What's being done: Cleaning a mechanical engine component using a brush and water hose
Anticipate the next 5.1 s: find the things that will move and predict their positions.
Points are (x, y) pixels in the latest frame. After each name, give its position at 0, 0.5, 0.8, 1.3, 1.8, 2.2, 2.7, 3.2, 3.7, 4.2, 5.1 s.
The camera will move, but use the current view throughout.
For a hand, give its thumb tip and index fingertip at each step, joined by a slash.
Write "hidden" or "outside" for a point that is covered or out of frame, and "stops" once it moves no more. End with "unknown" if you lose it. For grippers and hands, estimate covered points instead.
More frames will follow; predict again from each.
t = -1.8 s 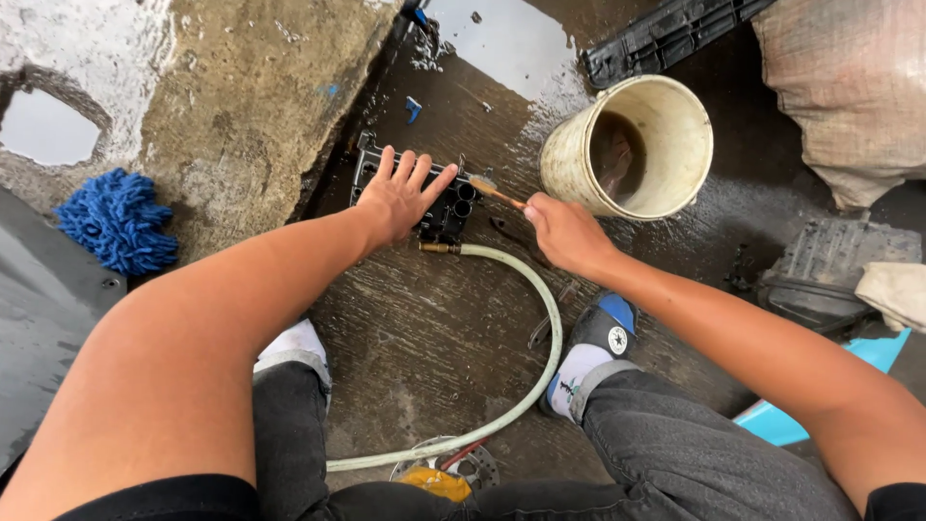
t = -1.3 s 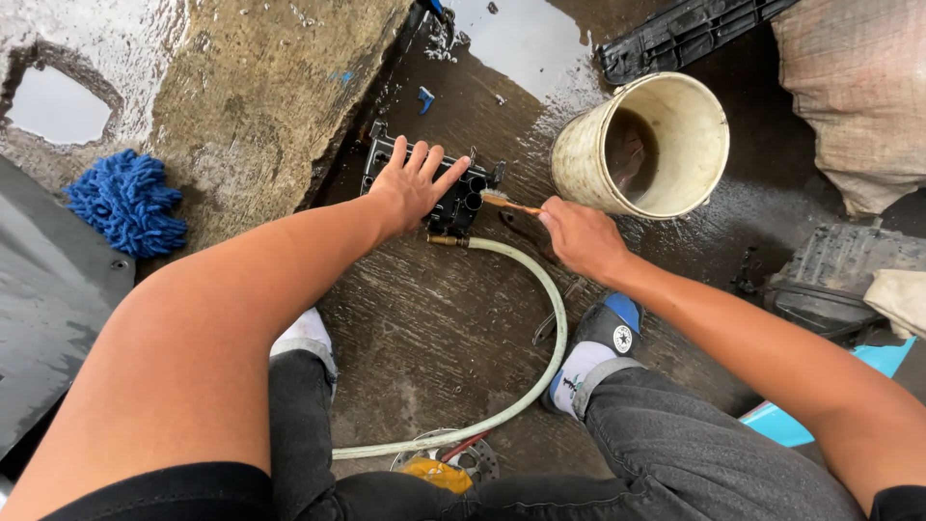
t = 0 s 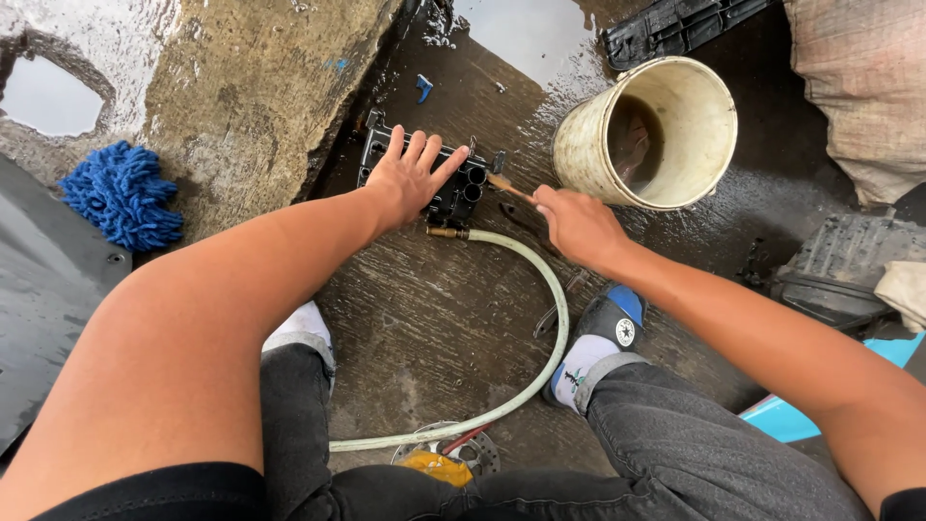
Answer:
black metal engine component: (430, 179) (427, 180) (429, 182) (429, 185) (428, 182) (431, 180) (420, 184) (458, 166) (457, 194) (455, 194) (462, 198)
orange toothbrush: (518, 192) (510, 195) (503, 191) (491, 190) (490, 189) (498, 209) (520, 201) (540, 183) (510, 191) (524, 177) (484, 135)
left hand: (410, 211)/(457, 147) (410, 211)/(456, 146) (410, 207)/(457, 147) (412, 200)/(457, 150) (414, 201)/(460, 147) (417, 207)/(461, 146) (450, 241)/(459, 156) (453, 212)/(457, 126) (423, 230)/(438, 117) (434, 176)/(439, 112) (439, 173)/(441, 105)
right hand: (544, 200)/(537, 203) (541, 211)/(533, 211) (533, 201)/(534, 206) (518, 199)/(521, 206) (513, 212)/(518, 216) (531, 212)/(532, 220) (552, 217)/(543, 213) (569, 207)/(563, 199) (544, 191)/(536, 189) (563, 190)/(552, 183) (521, 122)/(512, 128)

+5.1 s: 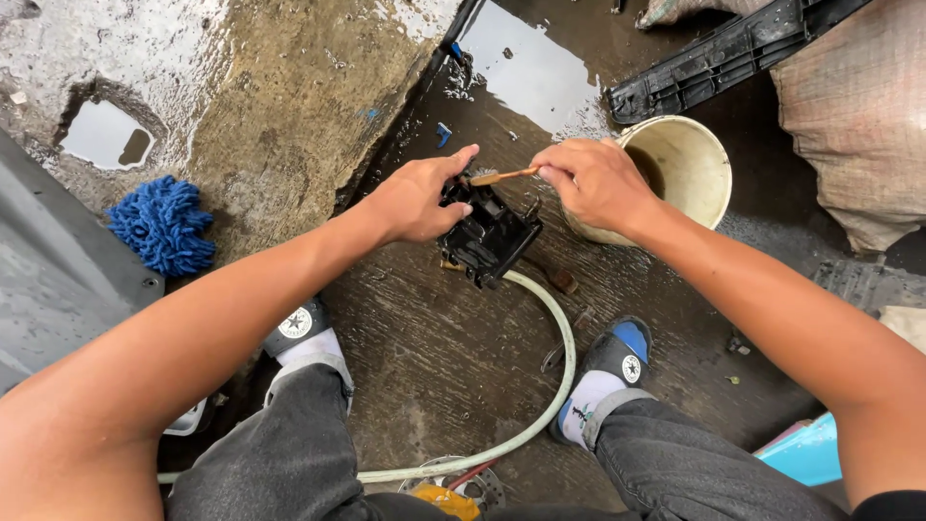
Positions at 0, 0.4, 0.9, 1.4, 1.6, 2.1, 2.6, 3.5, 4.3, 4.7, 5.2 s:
black metal engine component: (485, 232) (484, 232) (480, 232) (482, 219) (458, 198) (483, 195) (503, 243) (500, 239) (519, 223) (524, 219) (524, 211)
orange toothbrush: (508, 175) (511, 184) (518, 200) (532, 234) (531, 223) (539, 230) (529, 258) (507, 271) (529, 255) (539, 255) (540, 246)
left hand: (465, 208)/(468, 147) (465, 208)/(472, 149) (467, 209)/(477, 150) (463, 219)/(481, 148) (456, 186)/(459, 163) (441, 226)/(459, 183) (469, 253)/(453, 251) (476, 263)/(456, 267) (494, 247)/(471, 251) (496, 234)/(475, 242) (501, 226)/(479, 234)
right hand: (543, 164)/(534, 169) (550, 173)/(541, 182) (548, 192)/(545, 188) (575, 251)/(568, 238) (570, 238)/(562, 232) (580, 244)/(572, 234) (563, 248)/(569, 246) (530, 259)/(540, 259) (556, 237)/(560, 243) (569, 239)/(573, 239) (571, 232)/(577, 237)

